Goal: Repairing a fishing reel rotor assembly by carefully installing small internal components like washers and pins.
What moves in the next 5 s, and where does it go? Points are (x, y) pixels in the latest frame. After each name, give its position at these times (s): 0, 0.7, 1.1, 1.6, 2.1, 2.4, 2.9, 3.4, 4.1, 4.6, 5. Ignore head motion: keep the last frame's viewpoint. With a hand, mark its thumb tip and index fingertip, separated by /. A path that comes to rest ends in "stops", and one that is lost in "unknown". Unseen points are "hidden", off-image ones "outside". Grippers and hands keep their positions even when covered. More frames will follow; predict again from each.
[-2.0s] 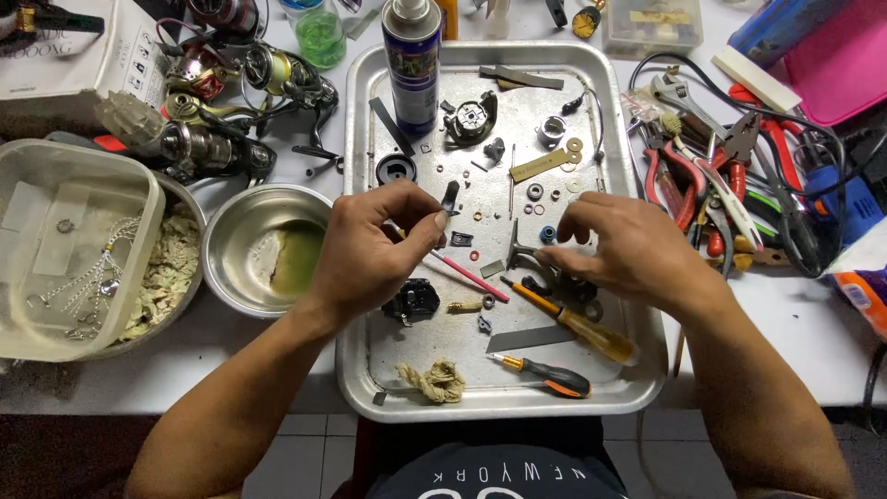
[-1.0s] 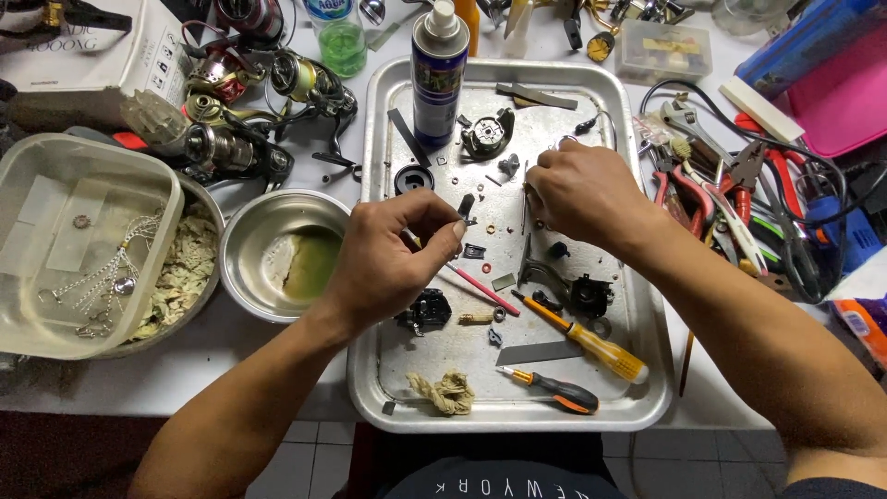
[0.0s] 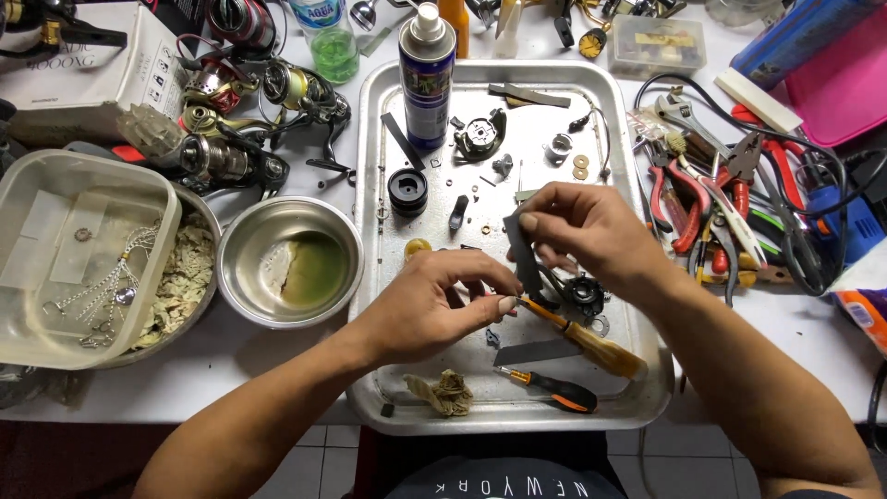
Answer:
sandpaper strip, dark gray with yellow backing: (523, 249) (608, 239) (540, 263) (488, 308) (482, 325) (482, 330) (483, 333) (484, 335) stops
tiny metal reel part: (514, 302) (495, 275) (492, 269) (488, 297) (486, 308) (488, 312) stops
left hand: (511, 299)/(520, 296) (490, 277)/(488, 282) (485, 269)/(488, 270) (484, 295)/(483, 302) (483, 304)/(477, 312) (485, 311)/(477, 320) stops
right hand: (528, 222)/(524, 222) (623, 211)/(631, 202) (539, 281)/(539, 250) (507, 309)/(499, 311) (506, 326)/(495, 330) (506, 333)/(494, 337) (505, 333)/(493, 338) (501, 336)/(493, 343) (505, 337)/(499, 343) stops

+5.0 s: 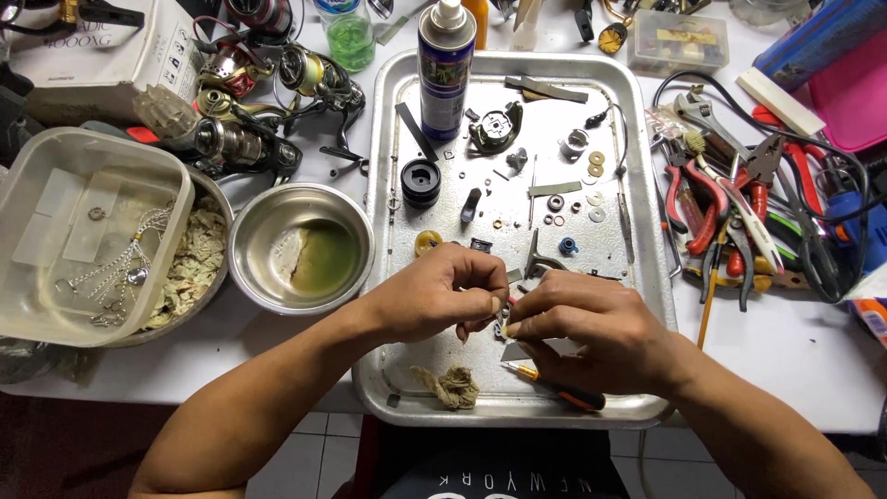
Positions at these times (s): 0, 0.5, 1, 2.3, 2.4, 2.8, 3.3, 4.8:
sandpaper strip, dark gray with yellow backing: (507, 330) (508, 324) (507, 328) (563, 299) (541, 289) (522, 271) stops
tiny metal reel part: (500, 309) (502, 311) (501, 312) (502, 283) (503, 270) (513, 268) (513, 273) (515, 284)
left hand: (498, 306)/(493, 316) (500, 309)/(493, 320) (501, 312)/(496, 322) (504, 281)/(502, 291) (502, 270)/(503, 278) (511, 269)/(513, 273) (511, 272)/(515, 281) (521, 285)/(514, 299)
right hand: (517, 331)/(512, 340) (521, 329)/(520, 337) (519, 327)/(509, 337) (541, 310)/(535, 295) (545, 293)/(537, 262) (534, 277)/(528, 261) (525, 270)/(521, 282) (530, 272)/(531, 284)

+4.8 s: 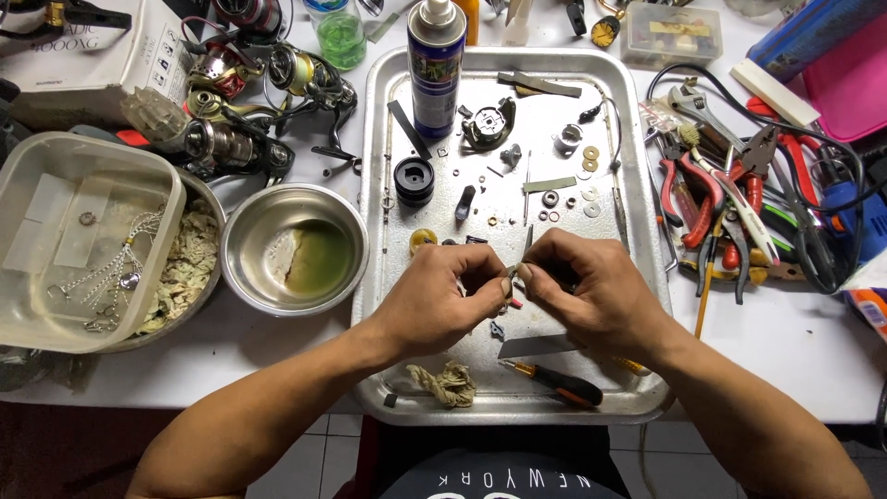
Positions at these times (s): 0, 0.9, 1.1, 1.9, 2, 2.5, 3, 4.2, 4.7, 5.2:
sandpaper strip, dark gray with yellow backing: (517, 270) (517, 270) (517, 269) (513, 272) (517, 267) (517, 271) (515, 273) (518, 265) (518, 264) (532, 249)
right hand: (524, 268)/(525, 279) (524, 267)/(527, 275) (522, 266)/(527, 276) (519, 270)/(525, 280) (521, 263)/(528, 275) (524, 268)/(520, 265) (523, 276)/(526, 276) (522, 267)/(526, 267) (520, 267)/(526, 266) (535, 253)/(537, 256)

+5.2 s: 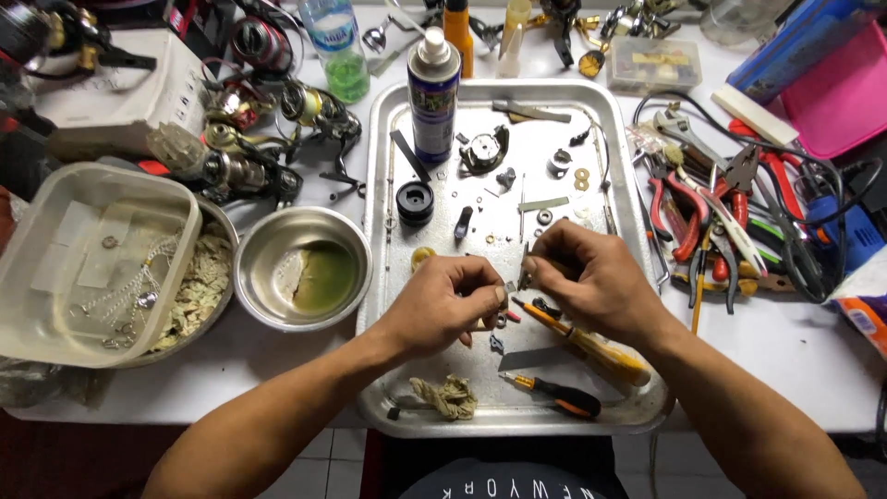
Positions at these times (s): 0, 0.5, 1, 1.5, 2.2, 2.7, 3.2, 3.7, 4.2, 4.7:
sandpaper strip, dark gray with yellow backing: (527, 265) (512, 278) (509, 281) (520, 273) (517, 277) stops
right hand: (530, 268)/(532, 271) (515, 281)/(519, 283) (516, 284)/(518, 284) (524, 272)/(528, 275) (517, 279)/(526, 286) (512, 278)/(521, 282) (519, 278)/(523, 284) stops

